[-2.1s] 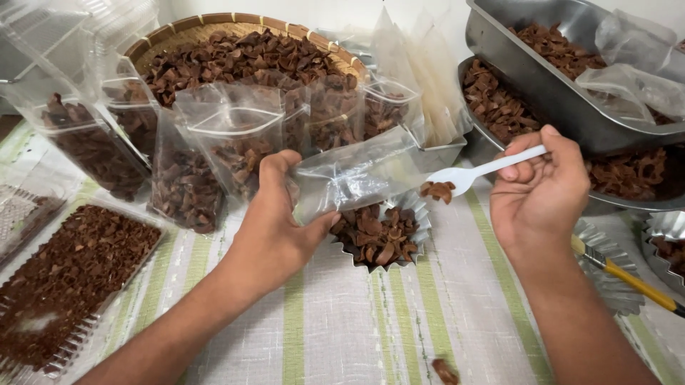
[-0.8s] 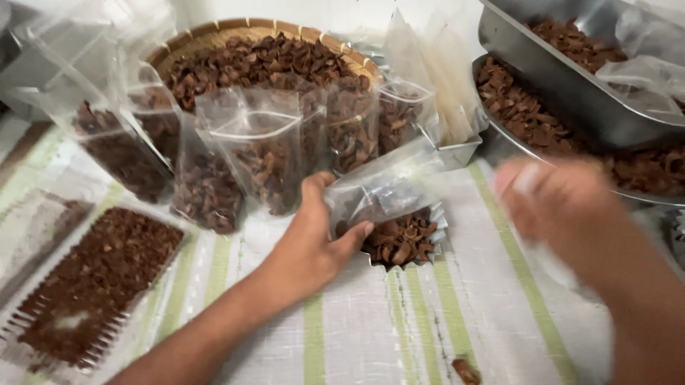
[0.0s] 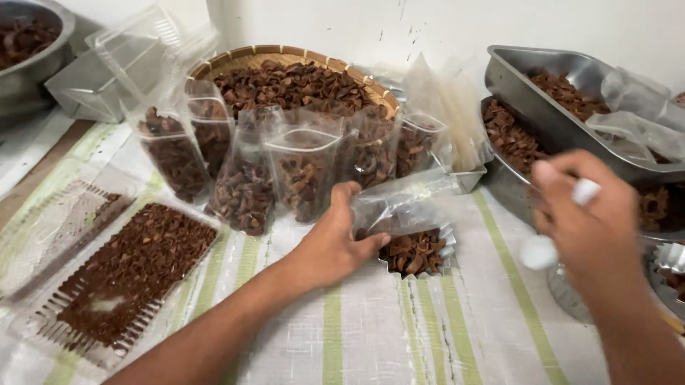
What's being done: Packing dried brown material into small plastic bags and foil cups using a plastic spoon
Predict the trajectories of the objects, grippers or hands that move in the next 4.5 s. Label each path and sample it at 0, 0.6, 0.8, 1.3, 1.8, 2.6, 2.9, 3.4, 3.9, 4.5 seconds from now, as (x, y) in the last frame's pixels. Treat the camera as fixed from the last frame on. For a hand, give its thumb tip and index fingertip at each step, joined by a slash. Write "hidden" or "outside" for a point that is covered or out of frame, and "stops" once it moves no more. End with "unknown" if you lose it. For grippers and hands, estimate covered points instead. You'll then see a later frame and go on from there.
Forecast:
small clear plastic bag: (405, 205) (411, 203) (404, 200) (404, 196) (406, 197) (402, 181) (400, 176) (398, 182) (397, 188) (411, 220)
white plastic spoon: (559, 225) (498, 198) (493, 202) (464, 209) (457, 204) (437, 220) (452, 206) (490, 204) (503, 205) (480, 209)
left hand: (389, 239)/(361, 189) (393, 235)/(366, 193) (391, 233)/(359, 193) (390, 233)/(359, 194) (391, 233)/(358, 195) (384, 217)/(357, 189) (382, 216)/(354, 186) (383, 224)/(355, 188) (377, 227)/(358, 190) (389, 249)/(378, 209)
right hand: (532, 177)/(530, 200) (508, 164)/(479, 177) (552, 159)/(513, 175) (479, 189)/(465, 207) (481, 188)/(467, 198) (463, 193)/(448, 207) (491, 179)/(472, 192) (530, 168)/(516, 187) (545, 170)/(528, 189) (526, 181)/(506, 199)

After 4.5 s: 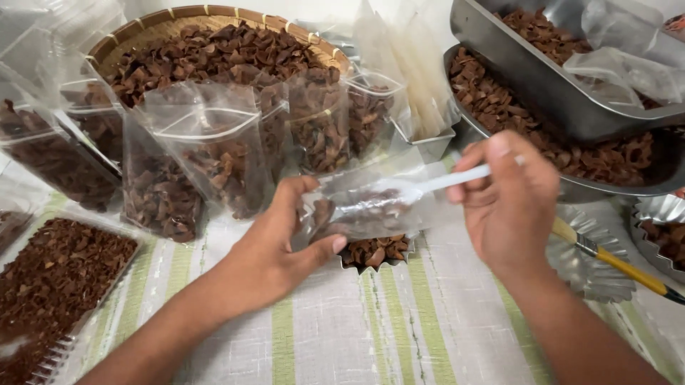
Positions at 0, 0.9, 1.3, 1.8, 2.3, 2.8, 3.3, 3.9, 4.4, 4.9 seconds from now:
small clear plastic bag: (364, 203) (346, 174) (346, 174) (345, 174) (348, 163) (345, 164) (350, 171) (357, 184) stops
white plastic spoon: (441, 183) (417, 182) (388, 193) (391, 199) (392, 193) (402, 186) (446, 156) (403, 182) (424, 172) (425, 172)
left hand: (339, 241)/(327, 194) (329, 211)/(294, 176) (328, 212)/(296, 178) (327, 209)/(292, 177) (326, 203)/(294, 171) (325, 205)/(296, 170) (332, 213)/(298, 173) (337, 224)/(312, 184) (336, 226)/(310, 182) (338, 227)/(314, 187)
right hand: (492, 144)/(470, 168) (440, 155)/(426, 178) (404, 180)/(389, 183) (407, 179)/(388, 184) (426, 168)/(405, 178) (450, 152)/(429, 169) (506, 131)/(477, 148) (451, 156)/(429, 171) (475, 140)/(451, 158) (475, 143)/(455, 159)

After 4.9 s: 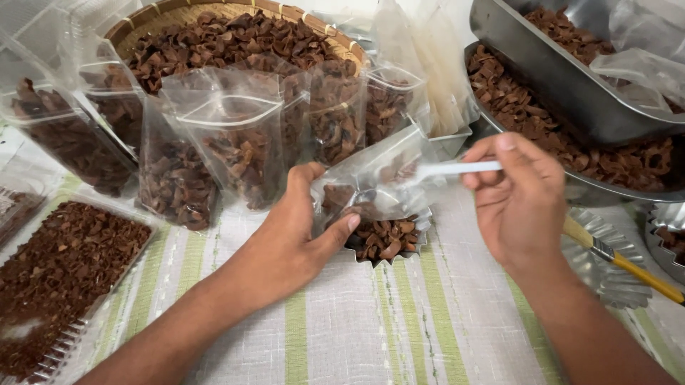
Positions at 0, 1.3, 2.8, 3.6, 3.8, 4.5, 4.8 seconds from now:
small clear plastic bag: (375, 176) (376, 182) (368, 174) (364, 174) (362, 159) (368, 171) (366, 174)
white plastic spoon: (444, 169) (417, 181) (467, 158) (461, 154) (487, 143) (502, 143) (538, 267)
left hand: (356, 221)/(331, 180) (354, 220)/(332, 182) (349, 207)/(321, 169) (349, 206)/(328, 176) (342, 198)/(325, 176) (347, 199)/(319, 170) (342, 204)/(318, 171)
right hand: (497, 142)/(476, 157) (482, 155)/(451, 168) (533, 132)/(510, 148) (516, 142)/(494, 141) (541, 128)/(527, 140) (536, 125)/(528, 132) (556, 263)/(561, 256)

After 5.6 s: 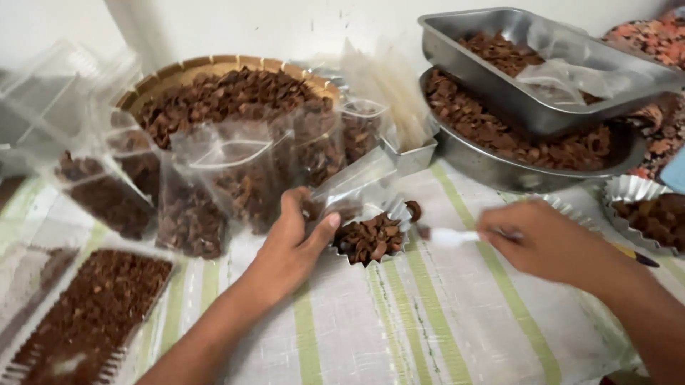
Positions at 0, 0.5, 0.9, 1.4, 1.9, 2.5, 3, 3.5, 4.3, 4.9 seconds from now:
small clear plastic bag: (351, 187) (350, 186) (354, 187) (358, 187) (359, 183) (355, 177) (344, 168) (352, 174) stops
white plastic spoon: (471, 235) (450, 197) (445, 215) (428, 187) (459, 170) (388, 157) (414, 176) (406, 185) (401, 183) (447, 157)
left hand: (334, 214)/(314, 197) (337, 215)/(314, 194) (336, 215)/(312, 197) (336, 215)/(315, 198) (336, 214)/(315, 197) (333, 215)/(316, 203) (323, 205)/(311, 190) (334, 200)/(327, 192) (331, 208)/(318, 192) (329, 208)/(317, 189)
right hand: (484, 237)/(486, 253) (469, 207)/(459, 215) (451, 212)/(457, 220) (437, 192)/(446, 200) (468, 182)/(462, 185) (402, 165)/(407, 165) (432, 194)/(418, 189) (418, 209)/(414, 210) (411, 190)/(409, 197) (455, 176)/(447, 166)

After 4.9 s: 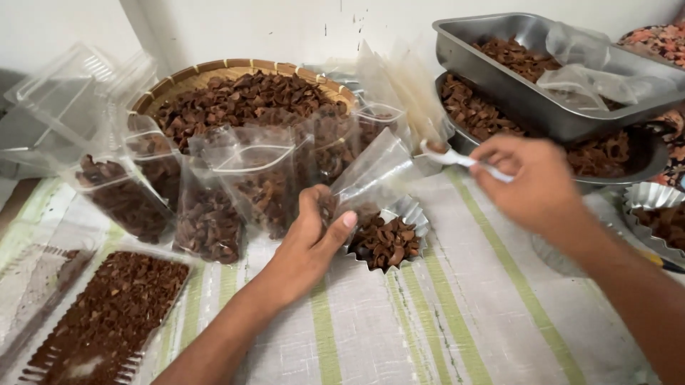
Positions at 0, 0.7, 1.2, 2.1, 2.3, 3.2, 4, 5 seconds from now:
small clear plastic bag: (369, 176) (368, 181) (374, 200) (387, 216) (386, 218) (368, 188) (381, 200) (383, 204)
white plastic spoon: (467, 161) (420, 148) (431, 170) (460, 197) (461, 198) (410, 197) (401, 196) (396, 209)
left hand: (351, 212)/(335, 192) (354, 215)/(327, 190) (362, 232)/(330, 188) (375, 256)/(339, 171) (373, 256)/(350, 178) (359, 227)/(333, 190) (372, 233)/(347, 197) (372, 238)/(349, 202)
right hand: (475, 180)/(467, 170) (438, 163)/(442, 161) (416, 198)/(405, 185) (425, 230)/(406, 200) (428, 237)/(402, 204) (423, 208)/(425, 198) (434, 174)/(426, 179) (410, 206)/(400, 200)

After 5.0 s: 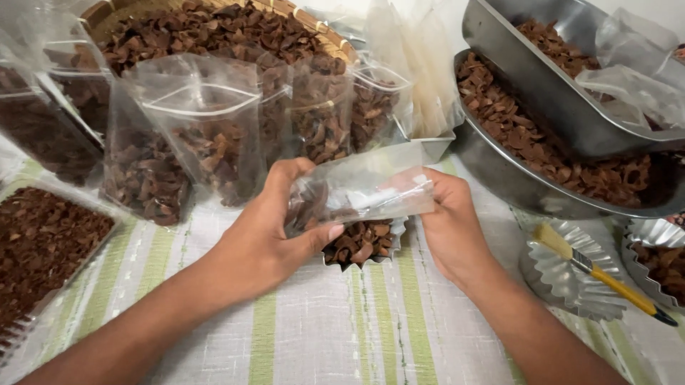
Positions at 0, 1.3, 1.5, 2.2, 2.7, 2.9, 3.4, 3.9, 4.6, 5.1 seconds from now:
small clear plastic bag: (361, 189) (334, 171) (336, 176) (346, 181) (345, 184) (345, 179) (353, 180) (318, 182) (352, 176) (345, 172)
white plastic spoon: (375, 198) (436, 183) (458, 175) (454, 178) (469, 210) (513, 202) (426, 197) (424, 206) (417, 200) (437, 198)
left hand: (338, 229)/(320, 179) (315, 207)/(289, 151) (319, 212)/(294, 156) (327, 219)/(306, 169) (326, 216)/(305, 173) (328, 211)/(301, 168) (331, 214)/(300, 168) (297, 221)/(264, 169) (335, 205)/(298, 168) (329, 203)/(295, 167)
right hand: (391, 197)/(381, 188) (474, 155)/(464, 164) (505, 143)/(492, 154) (503, 178)/(482, 190) (522, 195)/(494, 199) (593, 175)/(549, 191) (446, 179)/(426, 193) (429, 176)/(418, 200) (439, 171)/(429, 182) (471, 160)/(462, 173)

